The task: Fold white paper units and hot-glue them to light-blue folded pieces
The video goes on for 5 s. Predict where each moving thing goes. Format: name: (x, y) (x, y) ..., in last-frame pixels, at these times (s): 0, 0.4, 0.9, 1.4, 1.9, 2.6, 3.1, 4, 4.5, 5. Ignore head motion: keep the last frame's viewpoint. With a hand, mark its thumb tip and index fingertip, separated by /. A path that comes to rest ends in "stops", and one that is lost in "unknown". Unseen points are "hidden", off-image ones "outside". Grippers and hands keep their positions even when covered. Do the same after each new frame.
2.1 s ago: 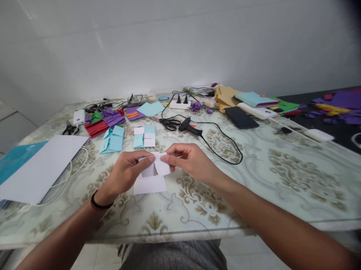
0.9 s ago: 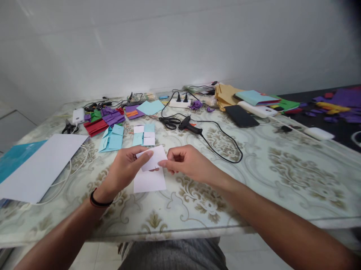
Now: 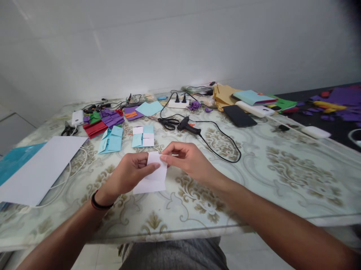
small white folded paper unit: (156, 167) (156, 170) (146, 162) (157, 171) (160, 175) (163, 174) (156, 173) (163, 166) (159, 162) (157, 170)
left hand: (161, 164)/(161, 167) (160, 163)/(156, 172) (145, 150)/(143, 161) (158, 160)/(157, 163) (156, 168)/(156, 169) (156, 167)/(156, 167) (155, 164)/(152, 169) (161, 166)/(159, 173) (150, 155)/(148, 165) (159, 162)/(160, 166)
right hand: (159, 158)/(163, 160) (157, 161)/(161, 161) (163, 155)/(169, 157) (159, 161)/(162, 161) (162, 170)/(162, 169) (161, 165)/(164, 166) (163, 165)/(166, 165) (160, 162)/(163, 163) (166, 150)/(163, 153) (161, 162)/(161, 163)

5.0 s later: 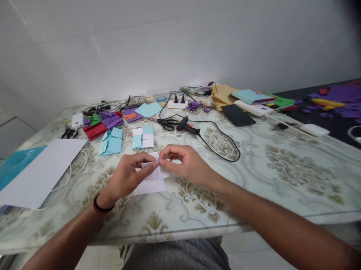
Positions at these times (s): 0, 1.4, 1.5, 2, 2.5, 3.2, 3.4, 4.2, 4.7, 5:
small white folded paper unit: (156, 171) (161, 177) (160, 177) (165, 175) (162, 173) (160, 158) (157, 155) (154, 154) (156, 150) (155, 150)
left hand: (158, 163)/(159, 167) (158, 164)/(153, 177) (157, 164)/(153, 176) (162, 170)/(162, 180) (158, 166)/(157, 182) (155, 156)/(157, 163) (153, 152)/(153, 162) (145, 152)/(147, 149) (156, 161)/(154, 143) (153, 160)/(153, 144)
right hand: (160, 163)/(161, 164) (161, 164)/(161, 164) (162, 165)/(162, 165) (160, 162)/(164, 163) (161, 166)/(168, 165) (158, 158)/(162, 152) (163, 154)/(162, 149) (165, 152)/(163, 152) (169, 149)/(163, 149) (165, 154)/(162, 149)

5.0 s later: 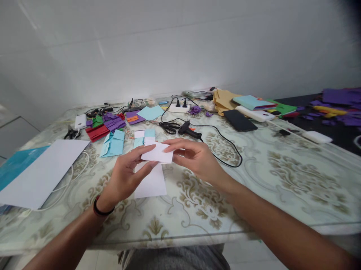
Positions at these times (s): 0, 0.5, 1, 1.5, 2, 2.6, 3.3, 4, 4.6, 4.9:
small white folded paper unit: (158, 153) (156, 153) (156, 152) (157, 152) (151, 155) (151, 161) (150, 165) (151, 172) (151, 171) (152, 165)
left hand: (156, 163)/(156, 147) (151, 160)/(154, 154) (150, 158)/(148, 159) (147, 154)/(145, 152) (153, 162)/(152, 163) (152, 168)/(155, 168) (156, 168)/(157, 169) (159, 172)/(166, 167) (159, 171)/(161, 170) (156, 170)/(160, 169)
right hand: (168, 157)/(164, 153) (166, 160)/(162, 155) (166, 157)/(167, 158) (166, 154)/(169, 157) (163, 159)/(164, 159) (163, 164)/(164, 165) (165, 161)/(163, 165) (162, 165)/(163, 168) (161, 167)/(162, 170) (163, 168)/(165, 169)

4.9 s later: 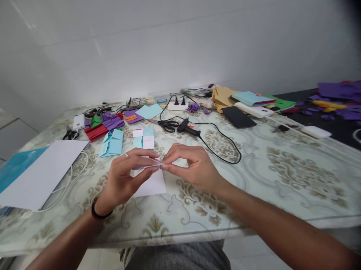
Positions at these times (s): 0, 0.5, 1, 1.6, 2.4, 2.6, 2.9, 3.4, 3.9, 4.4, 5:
small white folded paper unit: (150, 164) (151, 157) (152, 158) (156, 156) (159, 158) (155, 158) (154, 161) (155, 164) (154, 157) (151, 156) (149, 158)
left hand: (155, 169)/(158, 167) (152, 161)/(149, 162) (154, 161)/(143, 148) (157, 159)/(156, 165) (157, 162)/(157, 169) (155, 161)/(156, 167) (156, 164)/(158, 167) (143, 164)/(161, 159) (154, 162)/(153, 164) (153, 159)/(147, 160) (150, 161)/(149, 159)
right hand: (161, 166)/(163, 168) (160, 159)/(161, 162) (157, 161)/(159, 165) (158, 159)/(162, 163) (158, 162)/(162, 167) (159, 161)/(165, 165) (159, 163)/(163, 164) (162, 159)/(166, 166) (163, 158)/(162, 156) (168, 155)/(161, 159) (161, 160)/(161, 159)

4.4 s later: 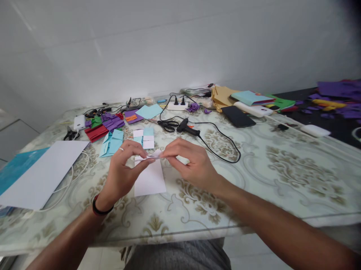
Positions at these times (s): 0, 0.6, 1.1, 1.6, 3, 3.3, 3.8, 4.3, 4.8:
small white folded paper unit: (151, 156) (149, 158) (146, 158) (147, 163) (152, 172) (152, 175) (146, 166) (150, 163) (151, 161)
left hand: (153, 159)/(147, 159) (150, 160)/(149, 158) (148, 158)/(144, 157) (156, 167)/(154, 157) (152, 169)/(164, 166) (153, 187)/(164, 167) (155, 162)/(156, 160) stops
right hand: (167, 154)/(161, 159) (161, 160)/(161, 159) (163, 159)/(159, 162) (165, 160)/(162, 160) (163, 161)/(165, 162) (162, 160)/(163, 161) (161, 156)/(165, 152) (157, 162)/(158, 161) (162, 158)/(164, 161)

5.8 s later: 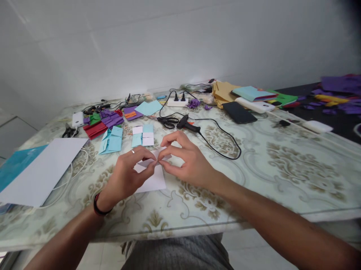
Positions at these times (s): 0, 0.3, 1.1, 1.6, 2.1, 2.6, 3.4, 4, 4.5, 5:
small white folded paper unit: (152, 161) (154, 166) (154, 162) (155, 159) (156, 166) (157, 171) (155, 161) (156, 170) (156, 164) (157, 168)
left hand: (154, 162)/(156, 163) (156, 167)/(158, 169) (151, 163)/(153, 164) (149, 161)/(153, 160) (153, 163)/(156, 166) (154, 167)/(156, 170) (146, 162)/(149, 164) (154, 165)/(157, 168) (148, 163)/(152, 166) (151, 165)/(154, 167)
right hand: (162, 158)/(161, 161) (162, 162)/(163, 167) (163, 160)/(166, 163) (164, 156)/(167, 164) (159, 160)/(161, 164) (159, 164)/(161, 167) (162, 158)/(163, 159) (159, 162)/(161, 167) (165, 160)/(167, 165) (163, 162)/(166, 166)

